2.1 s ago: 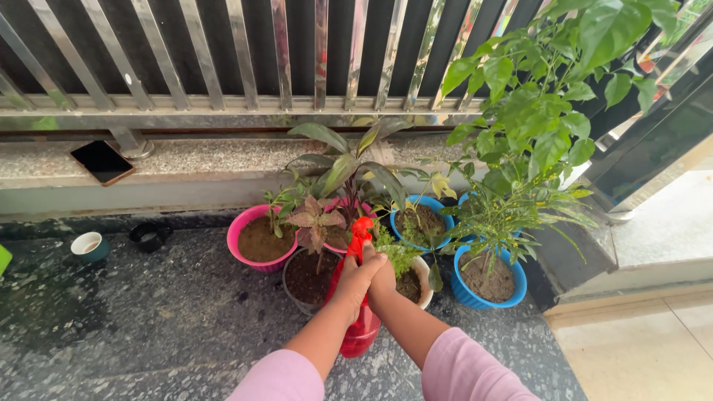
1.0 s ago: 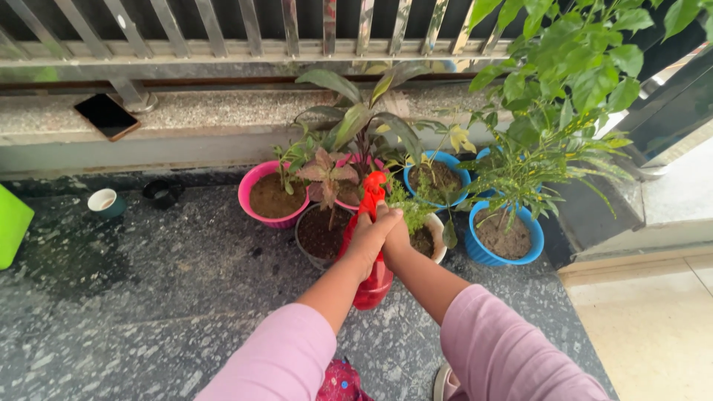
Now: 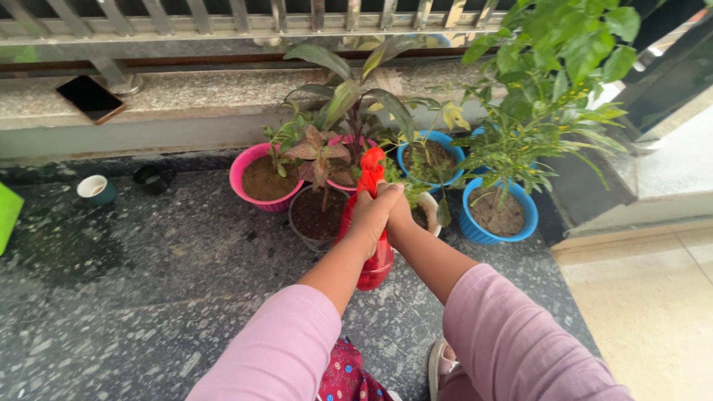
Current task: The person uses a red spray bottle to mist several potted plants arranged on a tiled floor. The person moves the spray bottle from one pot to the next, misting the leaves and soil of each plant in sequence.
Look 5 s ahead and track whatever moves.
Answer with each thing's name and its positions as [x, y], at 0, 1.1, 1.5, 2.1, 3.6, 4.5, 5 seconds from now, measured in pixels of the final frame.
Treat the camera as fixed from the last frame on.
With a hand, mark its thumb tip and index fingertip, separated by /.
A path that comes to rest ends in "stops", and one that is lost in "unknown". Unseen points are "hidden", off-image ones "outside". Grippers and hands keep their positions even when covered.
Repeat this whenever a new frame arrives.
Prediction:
red spray bottle: [370, 222] [467, 210] [463, 211] [462, 210] [484, 263] [481, 252] [479, 254]
left hand: [399, 185]/[378, 189] [469, 178]/[466, 187] [469, 179]/[463, 185] [468, 180]/[463, 186] [479, 231]/[481, 212] [487, 247]/[498, 235] [487, 245]/[498, 237]
right hand: [380, 178]/[370, 191] [450, 172]/[450, 189] [447, 172]/[447, 191] [449, 172]/[447, 194] [495, 216]/[484, 220] [510, 207]/[491, 219] [507, 207]/[492, 214]

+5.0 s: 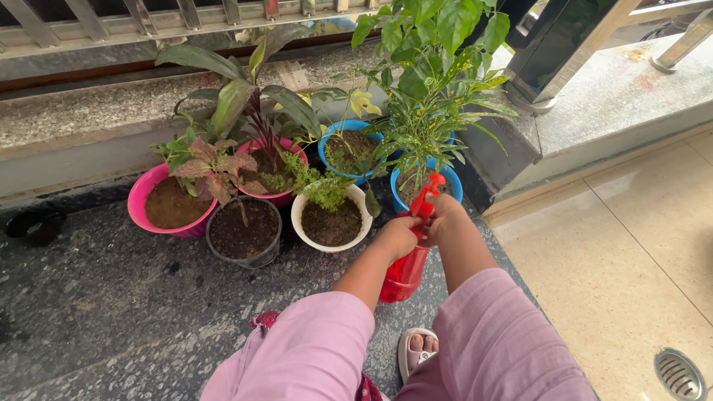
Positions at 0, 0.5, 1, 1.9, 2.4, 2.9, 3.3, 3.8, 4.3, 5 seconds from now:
red spray bottle: [411, 244] [411, 246] [408, 244] [349, 276] [344, 272] [344, 272] [341, 276] [341, 274] [309, 300] [273, 296]
left hand: [417, 234]/[426, 222] [415, 238]/[426, 222] [421, 239]/[428, 229] [355, 262]/[357, 256] [354, 260]/[352, 251] [353, 260]/[350, 252] [350, 265]/[349, 254] [349, 264]/[343, 252] [316, 280]/[316, 276] [276, 286]/[283, 282]
right hand: [428, 193]/[416, 201] [428, 195]/[418, 201] [420, 183]/[410, 191] [342, 239]/[343, 249] [339, 233]/[339, 243] [336, 234]/[340, 247] [333, 234]/[336, 248] [331, 230]/[336, 241] [290, 249]/[299, 264] [252, 257]/[261, 271]

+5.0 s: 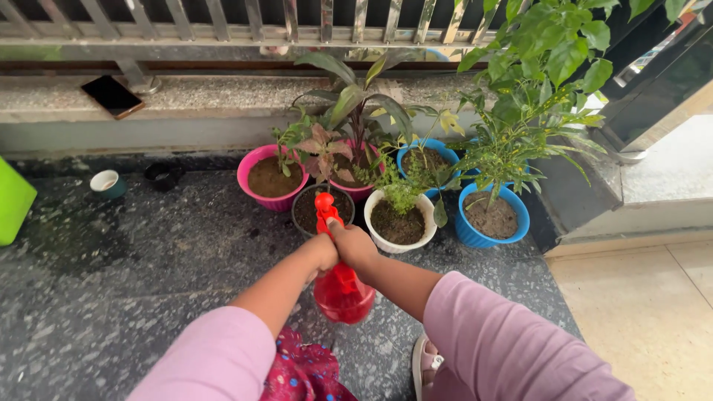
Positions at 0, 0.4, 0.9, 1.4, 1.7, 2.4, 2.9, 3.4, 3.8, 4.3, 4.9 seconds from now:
red spray bottle: [338, 264] [353, 261] [334, 251] [339, 249] [351, 254] [352, 260] [353, 261] [351, 266] [352, 263] [351, 262] [327, 260]
left hand: [339, 258]/[344, 257] [355, 253]/[352, 251] [332, 243]/[334, 240] [339, 240]/[341, 240] [349, 243]/[349, 245] [349, 249]/[347, 249] [348, 252]/[345, 252] [348, 253]/[345, 253] [347, 254]/[345, 255] [347, 252]/[347, 253] [323, 251]/[323, 251]
right hand: [332, 222]/[333, 238] [341, 213]/[343, 234] [333, 210]/[332, 225] [334, 219]/[336, 232] [346, 221]/[347, 237] [347, 227]/[348, 242] [346, 226]/[347, 242] [345, 227]/[347, 243] [346, 229]/[347, 245] [345, 227]/[348, 241] [319, 221]/[324, 235]

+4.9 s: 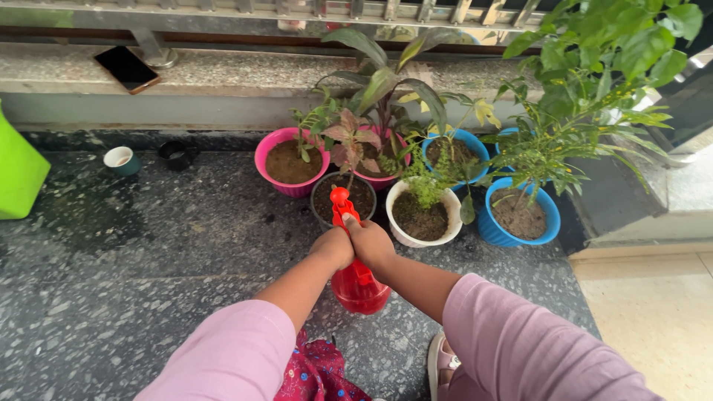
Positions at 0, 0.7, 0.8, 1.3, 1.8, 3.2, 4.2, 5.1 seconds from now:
red spray bottle: [353, 255] [319, 238] [319, 237] [320, 239] [344, 240] [385, 218] [378, 240] [383, 238]
left hand: [348, 246]/[348, 245] [317, 225]/[317, 225] [316, 226]/[316, 226] [315, 229]/[315, 229] [341, 230]/[342, 228] [399, 213]/[393, 206] [379, 229]/[378, 232] [380, 222]/[380, 227]
right hand: [348, 215]/[351, 230] [315, 205]/[317, 218] [312, 205]/[314, 220] [313, 206]/[315, 220] [342, 201]/[341, 218] [406, 184]/[395, 199] [385, 215]/[382, 225] [383, 209]/[382, 220]

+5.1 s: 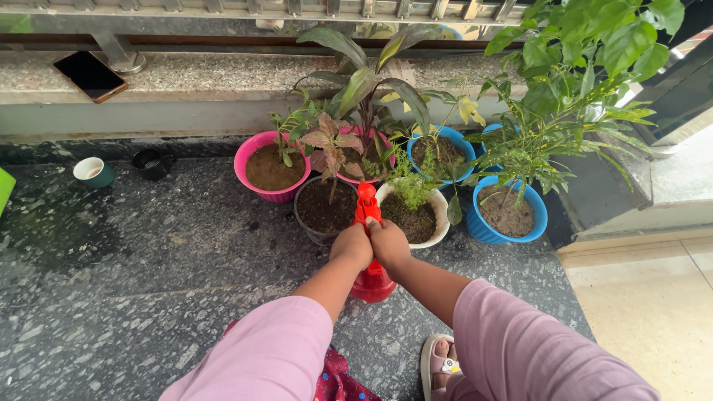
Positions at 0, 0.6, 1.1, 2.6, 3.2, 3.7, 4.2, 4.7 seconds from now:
red spray bottle: [371, 246] [374, 252] [377, 255] [357, 268] [360, 273] [360, 276] [378, 287] [400, 281]
left hand: [367, 231]/[367, 235] [373, 234]/[369, 238] [375, 241]/[372, 238] [359, 266]/[353, 262] [354, 265]/[351, 263] [359, 267]/[352, 264] [379, 276]/[373, 272] [414, 264]/[407, 265]
right hand: [370, 217]/[369, 228] [372, 223]/[373, 237] [374, 226]/[376, 240] [354, 243]/[356, 254] [356, 242]/[359, 253] [356, 239]/[359, 254] [371, 242]/[370, 257] [417, 234]/[403, 256]

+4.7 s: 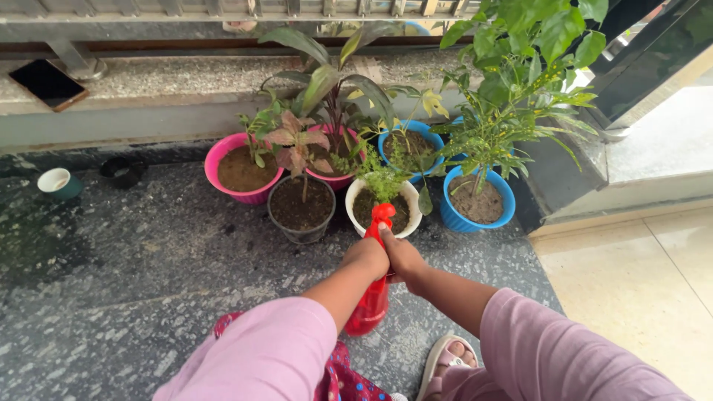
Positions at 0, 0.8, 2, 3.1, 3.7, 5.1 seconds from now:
red spray bottle: [371, 273] [370, 280] [380, 275] [383, 277] [383, 273] [338, 220]
left hand: [383, 254]/[377, 257] [380, 264]/[371, 255] [386, 266]/[382, 263] [381, 259]/[378, 259] [380, 257]/[378, 257] [336, 203]/[333, 204]
right hand: [383, 224]/[373, 248] [386, 229]/[371, 258] [384, 235]/[378, 265] [386, 234]/[385, 267] [386, 232]/[381, 261] [339, 185]/[332, 204]

